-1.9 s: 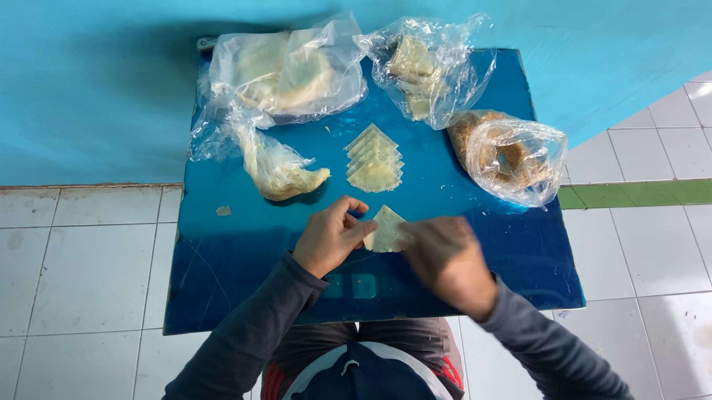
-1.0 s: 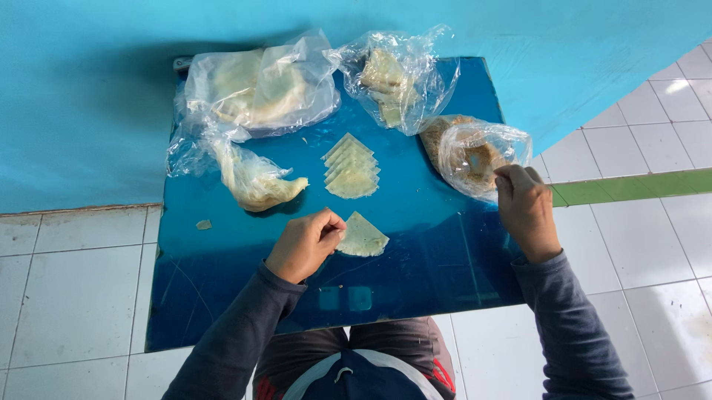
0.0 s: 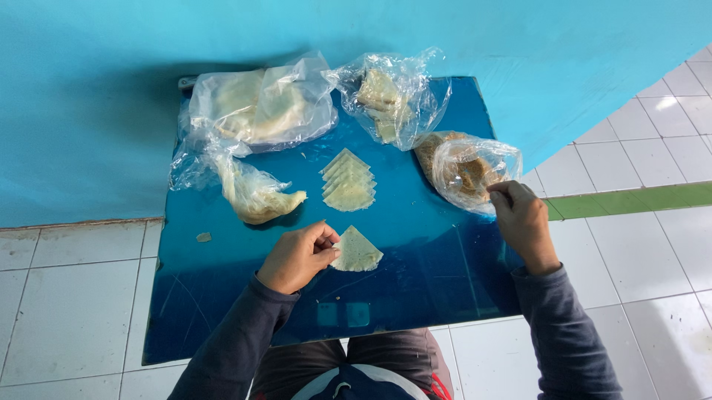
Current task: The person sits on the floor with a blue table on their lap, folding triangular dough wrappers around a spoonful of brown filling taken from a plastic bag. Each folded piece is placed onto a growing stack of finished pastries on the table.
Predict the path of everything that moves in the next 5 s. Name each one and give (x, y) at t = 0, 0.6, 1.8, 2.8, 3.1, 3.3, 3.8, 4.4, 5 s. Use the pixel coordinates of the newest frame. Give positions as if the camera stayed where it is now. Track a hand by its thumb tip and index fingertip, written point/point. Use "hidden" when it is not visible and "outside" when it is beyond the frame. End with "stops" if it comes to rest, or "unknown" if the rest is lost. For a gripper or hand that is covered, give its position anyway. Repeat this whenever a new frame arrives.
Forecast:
small clear plastic spoon: (481, 189) (420, 231) (385, 239) hidden hidden hidden hidden hidden hidden
left hand: (340, 252)/(335, 245) (344, 252)/(336, 243) (341, 245)/(336, 242) (348, 258)/(344, 250) (352, 260)/(351, 253) (354, 261)/(353, 252) (356, 260)/(353, 246) (351, 282)/(354, 263) (361, 267)/(357, 254)
right hand: (494, 193)/(491, 188) (449, 239)/(443, 232) (409, 246)/(404, 238) (384, 261)/(384, 249) (385, 257)/(385, 250) (387, 256)/(381, 248) (364, 263)/(363, 251) (377, 275)/(361, 256) (367, 267)/(361, 252)

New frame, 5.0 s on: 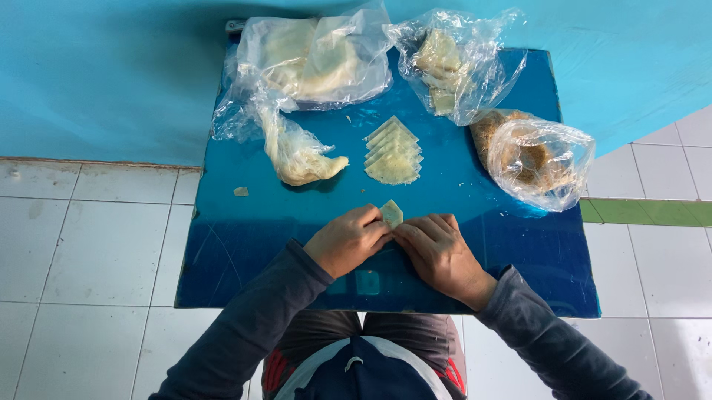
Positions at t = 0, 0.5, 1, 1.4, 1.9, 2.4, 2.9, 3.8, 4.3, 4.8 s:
triangular dough wrapper: (390, 219) (389, 216) (389, 217) (390, 213) (387, 214) (392, 215) (390, 213) (387, 199) (393, 201) (400, 207)
left hand: (390, 244)/(388, 230) (384, 232)/(385, 225) (388, 218)/(380, 207) (385, 232)/(380, 218) (385, 227)/(378, 221) (388, 222)/(382, 212) (384, 211)/(376, 206) (382, 209)/(379, 199) (386, 204)/(383, 194) (393, 205)/(393, 195)
right hand: (399, 245)/(395, 228) (399, 228)/(398, 221) (397, 224)/(394, 214) (391, 231)/(389, 222) (391, 235)/(394, 225) (395, 230)/(393, 217) (393, 221)/(393, 211) (403, 215)/(390, 184) (392, 214)/(396, 199) (398, 235)/(404, 201)

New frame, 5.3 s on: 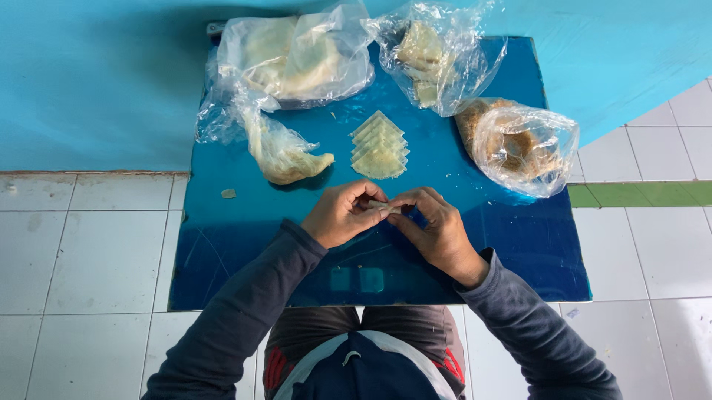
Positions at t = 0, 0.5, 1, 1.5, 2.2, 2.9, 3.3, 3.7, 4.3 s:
triangular dough wrapper: (384, 207) (676, 298) hidden hidden hidden hidden hidden hidden hidden
triangular dough wrapper: (378, 161) (378, 161) (378, 161) (378, 161) (376, 154) (377, 148) (376, 146) (403, 145) (384, 200)
left hand: (387, 213)/(386, 203) (376, 207)/(374, 181) (353, 181)/(352, 165) (347, 173)/(350, 159) (355, 177)/(357, 155) (366, 173)/(368, 153) (367, 176)/(370, 156) (365, 177)/(369, 159) (367, 202)/(371, 193)
right hand: (390, 220)/(393, 204) (660, 296)/(663, 298) (524, 237)/(528, 234) unknown

